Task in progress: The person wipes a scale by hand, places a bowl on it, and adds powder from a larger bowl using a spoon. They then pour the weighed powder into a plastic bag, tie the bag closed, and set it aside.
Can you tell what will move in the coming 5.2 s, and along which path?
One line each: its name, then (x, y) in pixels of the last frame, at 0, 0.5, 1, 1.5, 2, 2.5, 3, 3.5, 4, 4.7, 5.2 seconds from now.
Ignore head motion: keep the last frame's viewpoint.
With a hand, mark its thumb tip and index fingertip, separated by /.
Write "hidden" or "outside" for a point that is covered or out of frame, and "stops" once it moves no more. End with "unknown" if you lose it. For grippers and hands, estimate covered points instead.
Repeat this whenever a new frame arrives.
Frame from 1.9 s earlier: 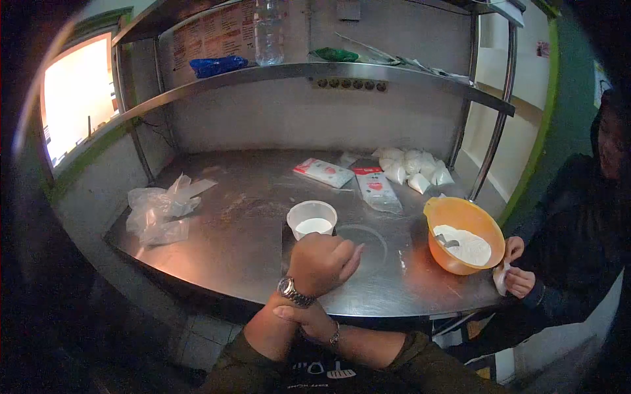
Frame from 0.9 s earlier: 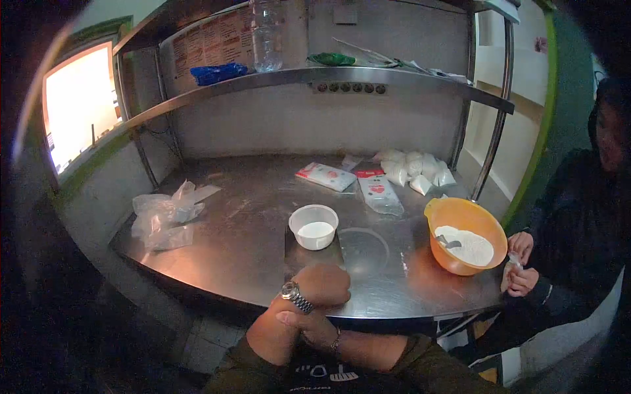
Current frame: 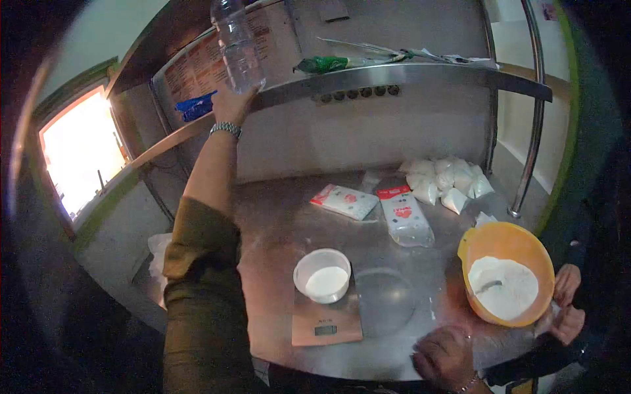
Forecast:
left hand: (257, 83)/(235, 80) (243, 68)/(238, 73) (257, 67)/(236, 71) (251, 127)/(242, 120) (231, 309)/(237, 312) (287, 368)/(283, 341) (162, 368)/(174, 338) (212, 354)/(206, 341) outside/(259, 387) (256, 349)/(299, 317) (297, 330)/(293, 295)
right hand: (415, 356)/(421, 347) (547, 329)/(549, 325) (418, 353)/(422, 349) (418, 351)/(422, 348) (422, 345)/(427, 348) (275, 358)/(265, 339) (210, 382)/(199, 358) (202, 382)/(191, 359) (242, 363)/(241, 366) (272, 374)/(271, 336) outside/(270, 338)

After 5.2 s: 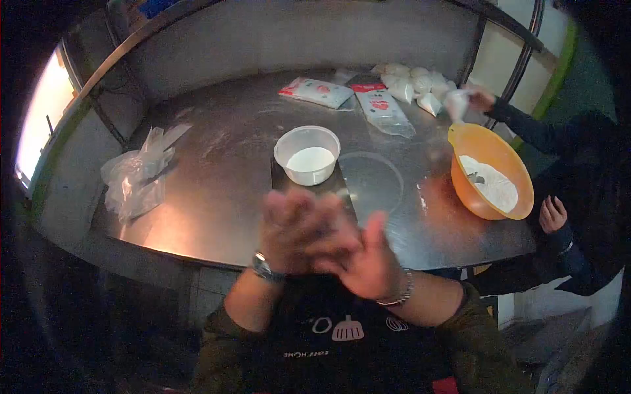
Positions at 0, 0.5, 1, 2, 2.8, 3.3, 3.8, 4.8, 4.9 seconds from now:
clear plastic bag: hidden hidden hidden (313, 102) (351, 102) (350, 93) (304, 66) (357, 48) (312, 66)
clear plastic bag: hidden hidden hidden hidden hidden hidden (293, 97) (315, 120) (315, 120)
left hand: (299, 206)/(288, 164) (236, 89)/(251, 93) (277, 122)/(274, 129) (284, 137)/(289, 138) (317, 148)/(301, 101) (293, 129)/(279, 93) (230, 105)/(238, 105) (274, 114)/(268, 109) (277, 111)/(264, 97)
right hand: (322, 286)/(279, 208) (394, 148)/(394, 147) (391, 120)/(394, 122) (381, 57)/(381, 62) (390, 52)/(385, 45) (374, 56)/(372, 58) (352, 34)/(359, 39) (359, 27)/(367, 30) (314, 40)/(319, 46)

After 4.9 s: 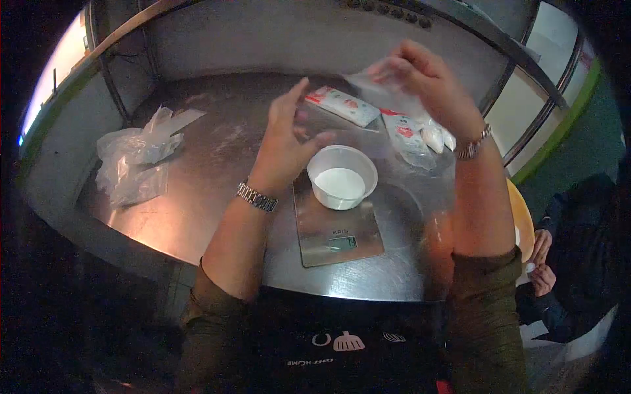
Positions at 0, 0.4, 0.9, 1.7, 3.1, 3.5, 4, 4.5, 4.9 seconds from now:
clear plastic bag: (380, 87) (348, 104) (241, 129) (240, 121) (267, 123) stops
metal spoon: (492, 222) (492, 222) (492, 222) (492, 222) (509, 219) (521, 196) (403, 146) (375, 152) (375, 153)
left hand: (328, 124)/(316, 104) (292, 108)/(290, 102) (206, 109)/(207, 111) (237, 109)/(235, 99) (264, 119)/(263, 101) stops
right hand: (392, 62)/(391, 68) (432, 75)/(418, 79) (397, 214)/(402, 211) (394, 234)/(399, 227) (529, 223)/(530, 225) (540, 202)/(541, 207) (440, 137)/(445, 142) (409, 141)/(418, 144) (412, 144)/(421, 144)

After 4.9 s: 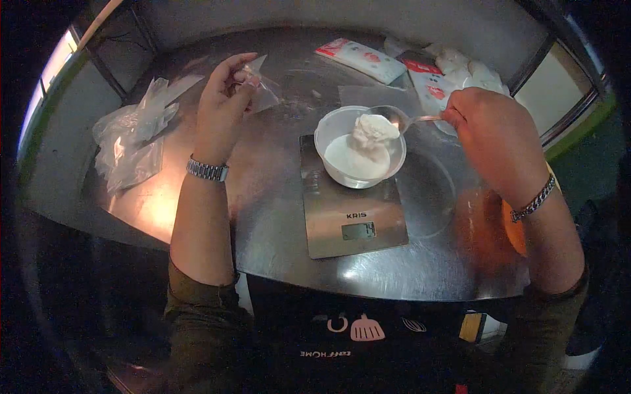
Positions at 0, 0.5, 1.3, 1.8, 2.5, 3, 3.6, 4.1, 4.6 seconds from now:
clear plastic bag: (260, 84) (261, 85) (261, 87) (262, 88) (251, 89) (254, 89) (257, 90) (259, 92) (251, 93)
metal spoon: (402, 121) (402, 118) (537, 140) (537, 222) (551, 215) (556, 188) (396, 134) (404, 126) (406, 128)
left hand: (257, 76)/(255, 56) (257, 78)/(254, 57) (257, 78)/(256, 54) (257, 78)/(256, 57) (241, 72)/(246, 56) (248, 76)/(252, 60) (252, 77)/(256, 59) (254, 78)/(260, 62) (236, 77)/(239, 68)
right hand: (453, 113)/(464, 115) (453, 111)/(465, 112) (571, 160)/(573, 160) (549, 224)/(553, 226) (570, 238)/(568, 234) (582, 213)/(580, 221) (452, 135)/(465, 136) (455, 128)/(464, 132) (456, 131)/(465, 134)

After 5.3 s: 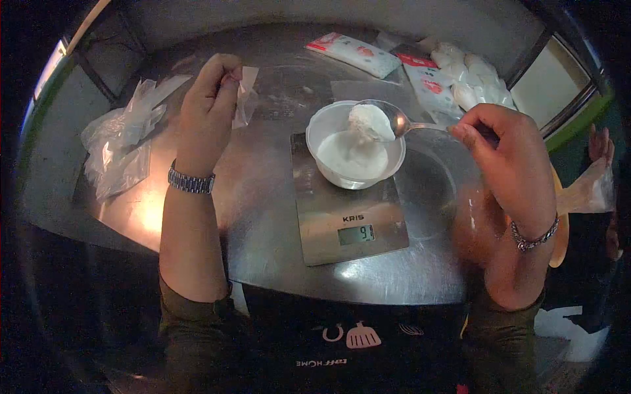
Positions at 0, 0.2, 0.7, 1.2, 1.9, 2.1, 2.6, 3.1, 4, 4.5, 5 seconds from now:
clear plastic bag: (246, 94) (245, 98) (250, 101) (255, 93) (257, 84) (256, 82) (251, 79) (254, 78) (258, 77) (262, 74) (262, 74)
metal spoon: (404, 123) (406, 121) (404, 113) (419, 113) (523, 166) (406, 127) (385, 144) (528, 158) (560, 202) (539, 209) (549, 198)
left hand: (231, 77)/(239, 75) (229, 84)/(238, 85) (235, 88)/(244, 92) (255, 85)/(243, 88) (252, 80)/(253, 79) (250, 81)/(252, 79) (249, 82)/(252, 82) (253, 84)/(255, 81) stops
right hand: (460, 128)/(469, 130) (462, 126)/(469, 128) (461, 117)/(472, 114) (489, 124)/(494, 120) (554, 203)/(555, 199) (473, 145)/(476, 140) (436, 146)/(443, 145) (560, 190)/(560, 187) (573, 240)/(577, 233) (556, 222)/(559, 224) (575, 226)/(575, 228)

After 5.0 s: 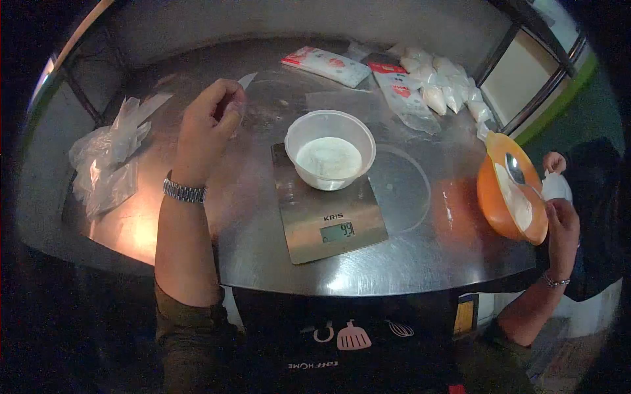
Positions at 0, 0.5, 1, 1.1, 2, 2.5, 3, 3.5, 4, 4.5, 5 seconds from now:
metal spoon: (524, 180) (355, 133) (511, 144) (529, 166) (533, 186) (404, 132) (391, 126) (397, 124) (378, 125) (510, 145) (526, 224)
left hand: (236, 102)/(239, 97) (237, 102)/(239, 96) (238, 102)/(240, 98) (238, 101)/(240, 97) (240, 101)/(242, 98) (238, 103)/(240, 100) (236, 105)/(239, 99) (233, 104)/(238, 100) (234, 102)/(239, 98) (235, 105)/(238, 99) (224, 105)/(219, 99)
right hand: (552, 203)/(553, 205) (424, 168)/(423, 156) (541, 182)/(541, 178) (550, 197)/(550, 193) (555, 208)/(552, 211) (463, 149)/(470, 145) (450, 138)/(453, 134) (458, 138)/(461, 135) (438, 141)/(443, 138) (547, 183)/(542, 185) (551, 226)/(552, 216)

